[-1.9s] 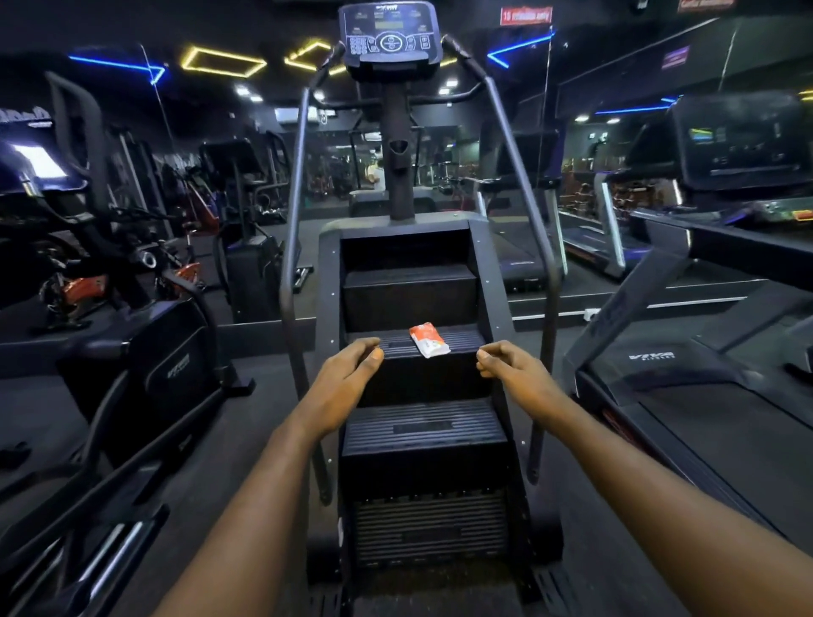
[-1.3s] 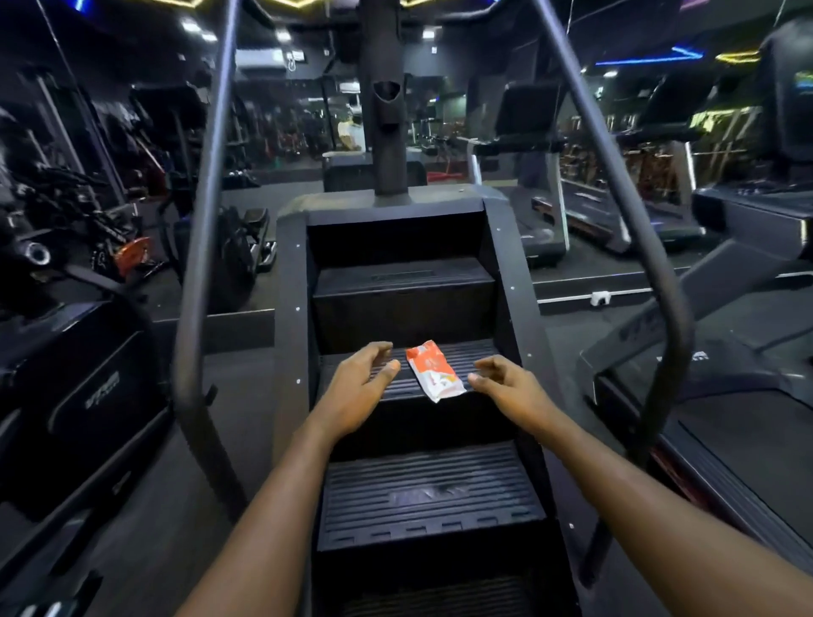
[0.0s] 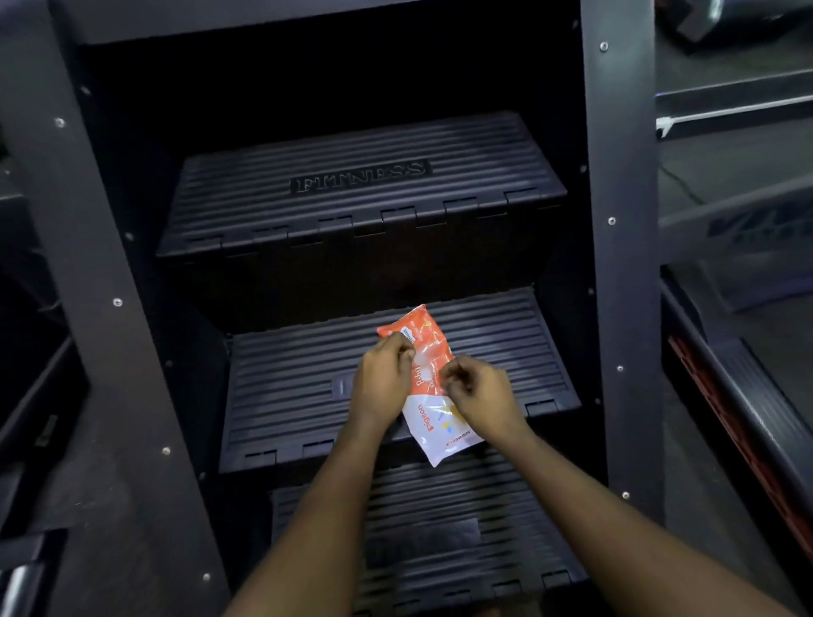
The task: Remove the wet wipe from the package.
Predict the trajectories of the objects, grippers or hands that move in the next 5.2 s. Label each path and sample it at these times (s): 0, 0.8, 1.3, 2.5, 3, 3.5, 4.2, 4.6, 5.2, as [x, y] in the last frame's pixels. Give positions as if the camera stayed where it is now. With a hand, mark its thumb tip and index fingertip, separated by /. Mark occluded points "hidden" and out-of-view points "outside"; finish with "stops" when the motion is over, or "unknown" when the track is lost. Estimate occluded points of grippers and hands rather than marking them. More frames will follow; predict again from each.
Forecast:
white wet wipe: hidden hidden hidden hidden [437, 363] [470, 348] [500, 339] [491, 311] [445, 274]
left hand: [407, 349]/[409, 352] [398, 331]/[407, 335] [405, 331]/[409, 337] [410, 335]/[412, 340] [408, 336]/[411, 342] [403, 340]/[407, 344] [480, 320]/[484, 278] [453, 250]/[457, 252] [434, 203]/[443, 169]
right hand: [454, 386]/[440, 380] [433, 372]/[430, 381] [433, 367]/[438, 372] [430, 367]/[435, 364] [433, 358]/[437, 352] [511, 330]/[504, 341] [508, 307]/[507, 307] [515, 329]/[504, 315] [462, 248]/[471, 248]

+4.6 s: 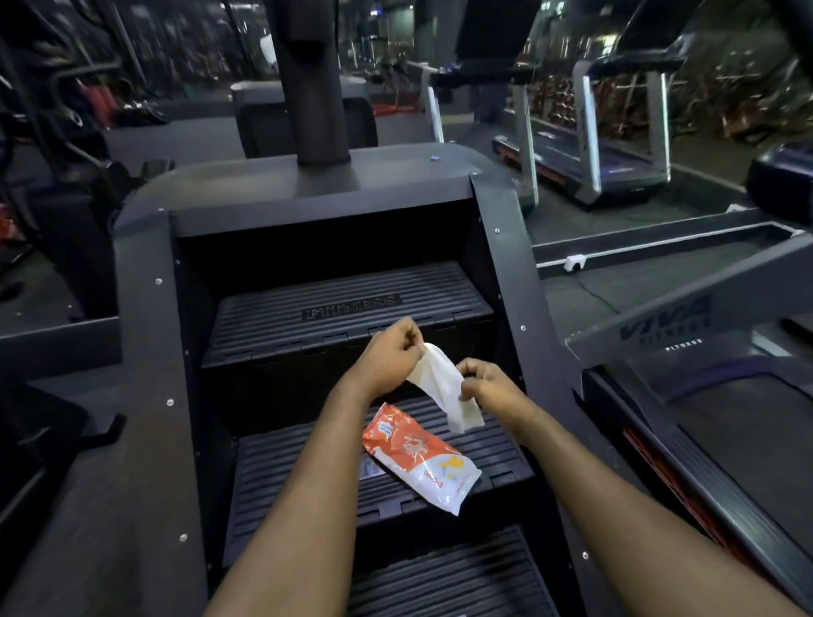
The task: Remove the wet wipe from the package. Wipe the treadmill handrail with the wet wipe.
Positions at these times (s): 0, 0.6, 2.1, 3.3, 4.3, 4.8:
white wet wipe: [445, 385] [413, 360] [412, 361] outside hidden hidden
left hand: [417, 348]/[420, 349] [403, 320]/[407, 303] [389, 352]/[387, 318] outside unknown
right hand: [461, 396]/[453, 387] [422, 345]/[426, 345] [450, 345]/[445, 339] outside unknown

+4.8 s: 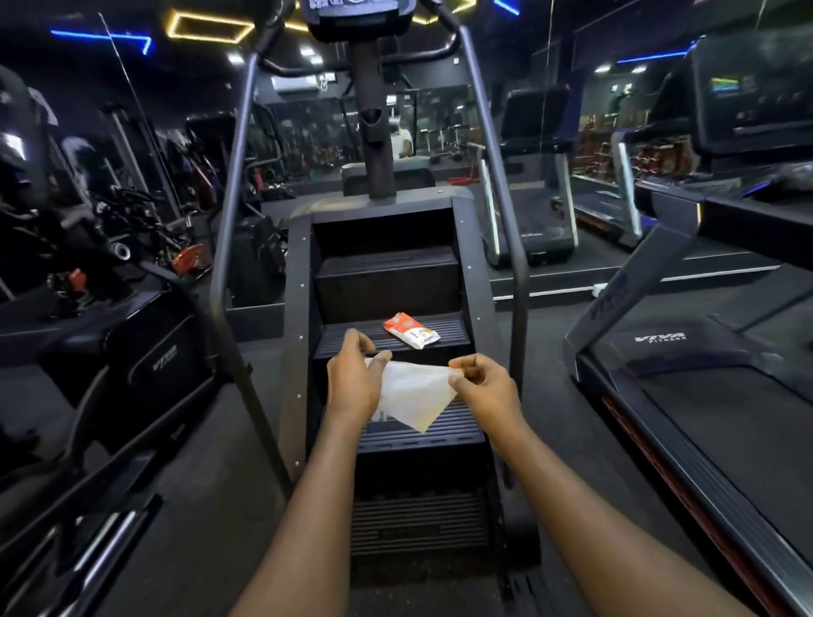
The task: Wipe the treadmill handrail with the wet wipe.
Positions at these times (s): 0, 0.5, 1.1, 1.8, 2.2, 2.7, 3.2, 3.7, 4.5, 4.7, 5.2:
white wet wipe: [415, 392] [367, 419] [311, 460] [317, 468] [343, 452] [352, 452] [360, 464] [327, 506] [361, 492] [350, 489] [379, 515]
left hand: [384, 349]/[371, 350] [328, 374]/[311, 383] [266, 453]/[268, 428] [273, 446]/[260, 455] [277, 422]/[278, 427] [285, 403]/[281, 411] [310, 409]/[299, 419] [347, 414]/[336, 405] [343, 427]/[350, 379] [345, 431]/[353, 380] [349, 447]/[349, 384]
right hand: [454, 379]/[450, 369] [439, 403]/[415, 398] [370, 452]/[362, 428] [378, 448]/[369, 456] [416, 422]/[403, 427] [424, 428]/[427, 432] [429, 447]/[414, 446] [321, 500]/[350, 451] [393, 455]/[391, 450] [384, 453]/[378, 447] [385, 453]/[389, 459]

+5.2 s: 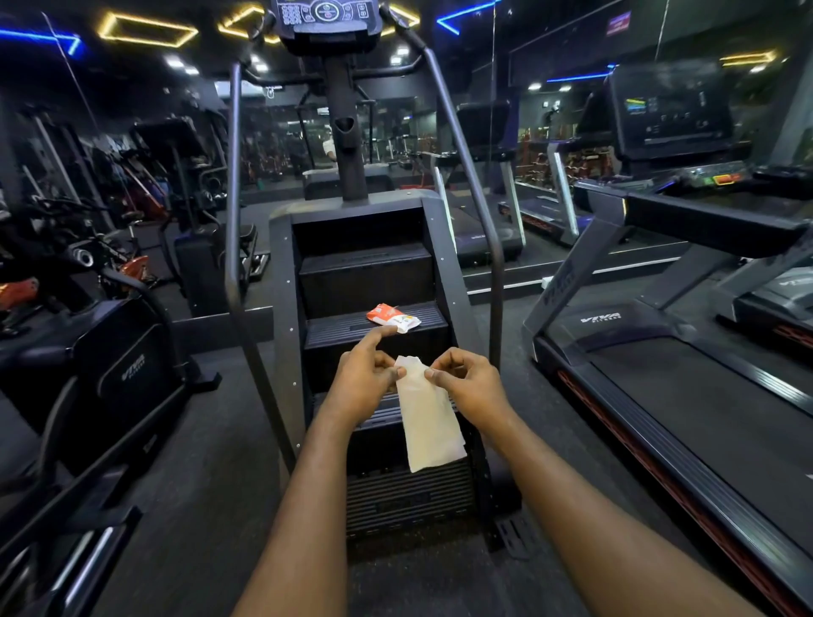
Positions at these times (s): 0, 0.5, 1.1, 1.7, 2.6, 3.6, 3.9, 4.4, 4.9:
white wet wipe: [428, 415] [420, 420] [396, 410] [389, 426] [381, 424] [415, 404] [408, 396] [405, 401] [404, 365]
left hand: [401, 368]/[394, 324] [399, 371]/[395, 326] [390, 363]/[390, 324] [390, 369]/[393, 335] [381, 371]/[391, 337] [397, 394]/[405, 397] [392, 366]/[397, 374] [373, 395]/[374, 388] [352, 335]/[350, 339]
right hand: [427, 371]/[431, 375] [428, 373]/[431, 374] [412, 376]/[417, 370] [411, 375]/[411, 376] [396, 387]/[400, 359] [443, 350]/[442, 349] [449, 357]/[447, 351] [459, 369]/[447, 370] [454, 360]/[460, 364]

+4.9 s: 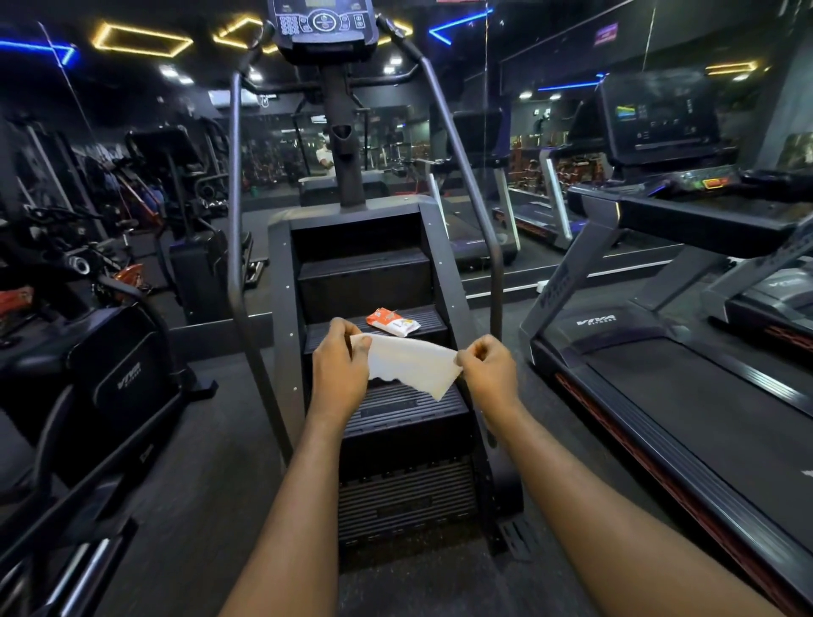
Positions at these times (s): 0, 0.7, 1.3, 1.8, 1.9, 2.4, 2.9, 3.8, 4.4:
white wet wipe: [412, 364] [415, 353] [425, 360] [417, 357] [417, 356] [415, 368] [416, 375] [408, 388] [408, 397]
left hand: [361, 335]/[358, 338] [349, 322]/[349, 331] [375, 342]/[381, 331] [347, 324]/[350, 335] [349, 322]/[349, 336] [356, 334]/[349, 347] [375, 341]/[369, 351] [401, 352]/[399, 359] [408, 369]/[404, 360]
right hand: [460, 358]/[466, 361] [476, 332]/[471, 336] [491, 331]/[484, 337] [476, 340]/[465, 350] [479, 339]/[467, 348] [474, 343]/[471, 356] [462, 344]/[460, 354] [420, 357]/[413, 364] [408, 373]/[418, 368]

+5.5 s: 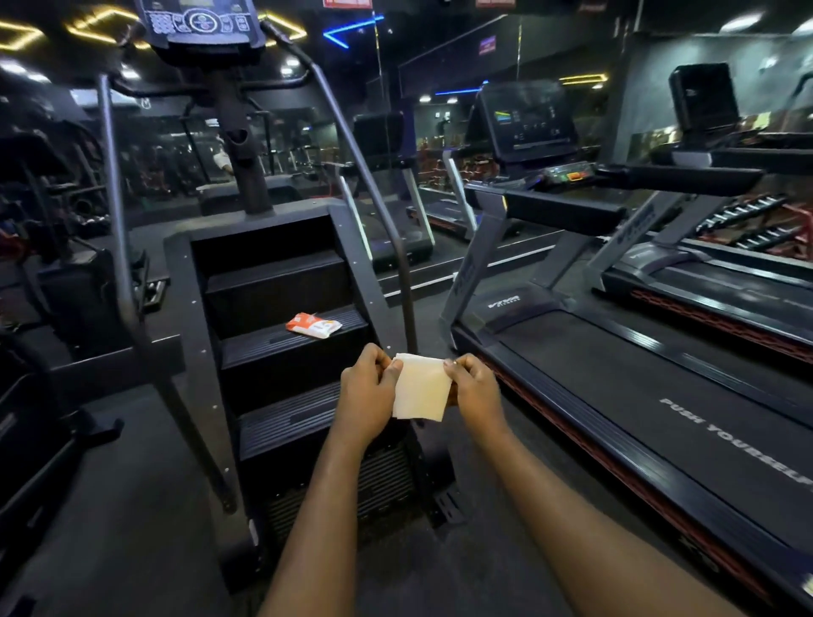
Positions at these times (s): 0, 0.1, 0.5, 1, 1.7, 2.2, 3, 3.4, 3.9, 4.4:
white wet wipe: [420, 387] [456, 387] [660, 406] outside outside [780, 192] [642, 184] [612, 195] [600, 200] [605, 199]
left hand: [395, 360]/[390, 367] [430, 360]/[424, 368] [622, 383]/[627, 360] [803, 380]/[809, 386] [794, 256]/[795, 259] [725, 194]/[735, 188] [628, 202]/[617, 203] [620, 214]/[608, 213] [624, 215]/[616, 212] [617, 211]/[611, 211]
right hand: [447, 364]/[448, 381] [480, 361]/[483, 380] [680, 373]/[694, 384] outside outside [776, 181]/[785, 185] [641, 179]/[640, 179] [628, 198]/[618, 204] [612, 202]/[596, 202] [619, 202]/[603, 202]

